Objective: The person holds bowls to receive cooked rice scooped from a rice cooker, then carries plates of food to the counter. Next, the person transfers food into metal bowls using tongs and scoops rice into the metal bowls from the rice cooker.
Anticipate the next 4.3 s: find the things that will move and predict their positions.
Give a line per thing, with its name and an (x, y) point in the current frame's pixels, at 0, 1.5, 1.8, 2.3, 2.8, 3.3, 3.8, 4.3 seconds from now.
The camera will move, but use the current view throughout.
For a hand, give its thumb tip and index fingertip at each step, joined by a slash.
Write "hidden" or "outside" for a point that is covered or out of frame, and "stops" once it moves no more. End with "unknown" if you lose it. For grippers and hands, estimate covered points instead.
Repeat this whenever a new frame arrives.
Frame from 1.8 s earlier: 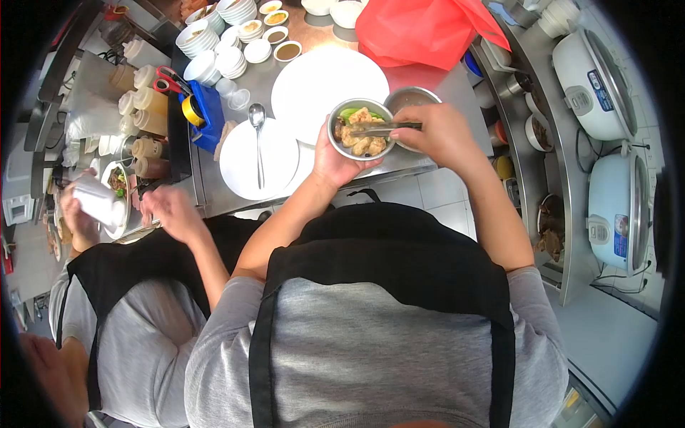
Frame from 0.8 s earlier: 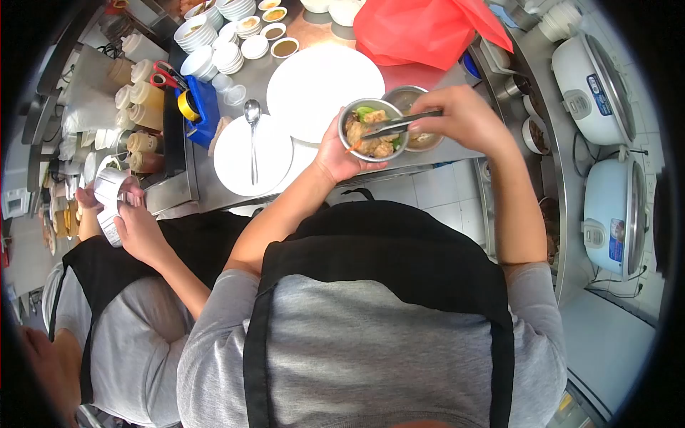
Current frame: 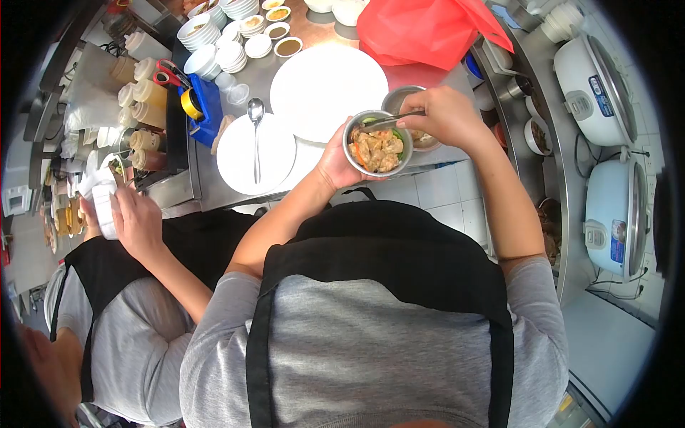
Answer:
small metal bowl: (378, 143) (369, 132) (362, 131) (365, 131) (365, 132) (364, 129) (378, 127) (384, 135)
metal tongs: (392, 120) (417, 105) (418, 130) (414, 130) (437, 126) (432, 127) (414, 126) (411, 148)
left hand: (347, 116)/(386, 124) (337, 116)/(374, 117) (328, 116)/(363, 114) (333, 115)/(367, 113) (330, 116)/(366, 114) (328, 115)/(364, 113) (344, 110)/(381, 108) (347, 119)/(385, 115)
right hand: (404, 125)/(410, 114) (426, 118)/(436, 115) (424, 134)/(435, 133) (421, 142)/(432, 129) (446, 133)/(457, 128) (444, 133)/(450, 133) (430, 136)/(435, 127) (428, 161)/(431, 145)

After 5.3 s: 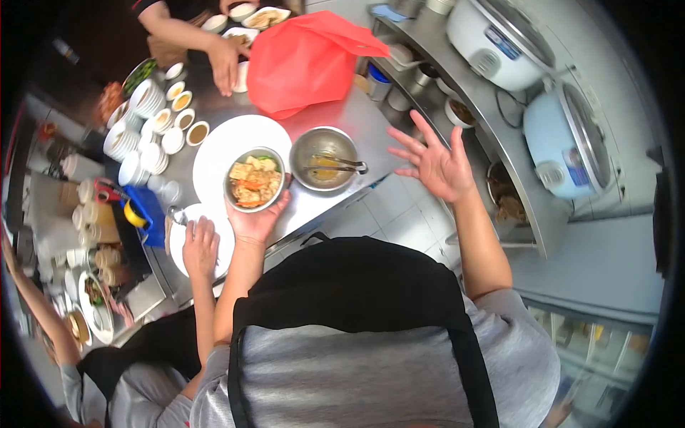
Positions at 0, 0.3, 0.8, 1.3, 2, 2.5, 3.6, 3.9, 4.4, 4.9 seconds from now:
small metal bowl: (255, 180) (265, 159) (285, 159) (398, 123) (417, 77) (446, 77) (420, 31) (400, 28) (389, 26) (412, 8)
steel lid of the white rice cooker: (518, 26) (518, 26) (518, 26) (531, 28) (535, 16) (592, 121) (581, 65) stops
left hand: (226, 182)/(260, 161) (235, 157)/(272, 139) (258, 161)/(286, 139) (379, 120)/(394, 108) (394, 74)/(407, 65) (427, 68)/(441, 66) (400, 21)/(413, 23) (378, 22)/(393, 21) (367, 23)/(380, 21) outside/(409, 3)
right hand: (460, 125)/(411, 115) (453, 159)/(452, 115) (551, 109)/(557, 114) (522, 26)/(533, 22) (552, 12)/(552, 5) (603, 120)/(603, 113) outside outside outside outside

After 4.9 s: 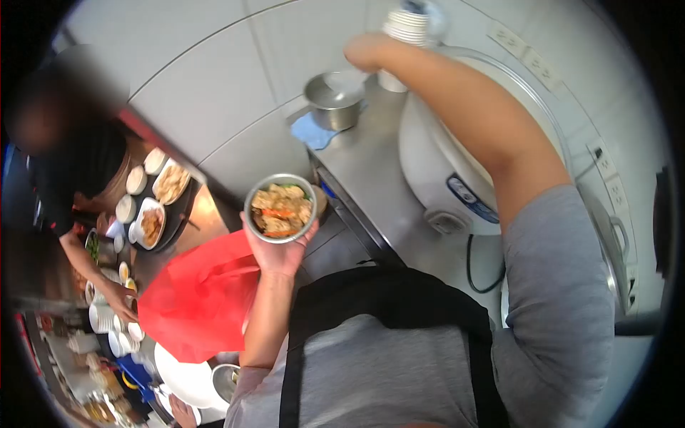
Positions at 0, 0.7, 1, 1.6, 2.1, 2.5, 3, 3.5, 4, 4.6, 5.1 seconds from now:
small metal bowl: (280, 209) (425, 59) (425, 58) (423, 59) (425, 60) (428, 61) (433, 61) (491, 77) (489, 75) (480, 79) (483, 84)
translucent white rice paddle: (347, 78) (479, 75) (456, 84) (486, 80) (464, 98) (449, 121) (459, 131) (518, 68) (507, 70) (500, 62) (497, 66)
left hand: (241, 212)/(281, 189) (383, 57)/(402, 38) (381, 59)/(400, 39) (380, 58)/(398, 40) (390, 56)/(403, 40) (398, 57)/(397, 41) (407, 54)/(400, 38) (470, 45)/(484, 62) (467, 46)/(488, 62) (448, 51)/(479, 62) (456, 54)/(485, 67)
right hand: (362, 61)/(360, 57) (493, 70)/(493, 77) (467, 81)/(470, 84) (499, 76)/(501, 78) (474, 89)/(479, 94) (455, 116)/(462, 117) (472, 126)/(468, 132) (539, 85)/(533, 78) (545, 97)/(529, 77) (540, 103)/(526, 76) (537, 108)/(526, 80)

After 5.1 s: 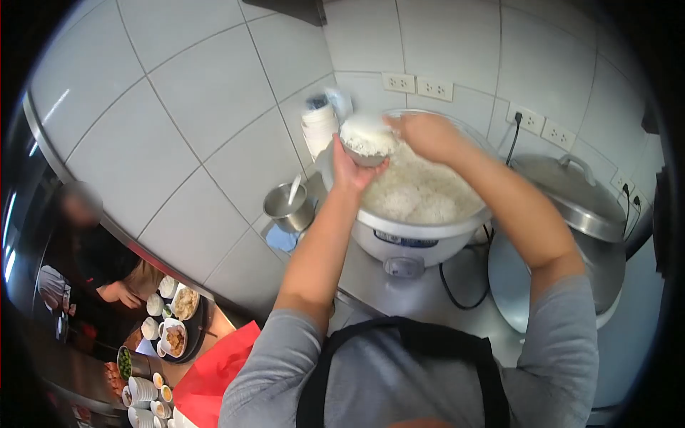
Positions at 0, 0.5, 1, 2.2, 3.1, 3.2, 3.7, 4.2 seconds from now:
small metal bowl: (367, 143) (363, 140) (363, 137) (369, 145) (357, 139) (356, 140) (371, 144) (342, 135)
translucent white rice paddle: (372, 121) (376, 104) (389, 112) (373, 131) (392, 145) (383, 140) (375, 134) (408, 126)
left hand: (334, 135)/(364, 128) (335, 130)/(363, 122) (329, 131)/(359, 121) (337, 138)/(370, 133) (324, 136)/(347, 123) (323, 136)/(345, 123) (341, 136)/(376, 132) (309, 129)/(338, 122)
right hand: (408, 134)/(390, 118) (408, 114)/(385, 99) (418, 120)/(400, 102) (416, 140)/(386, 129) (389, 161)/(390, 142) (383, 163)/(384, 138) (411, 148)/(385, 135) (420, 116)/(411, 115)

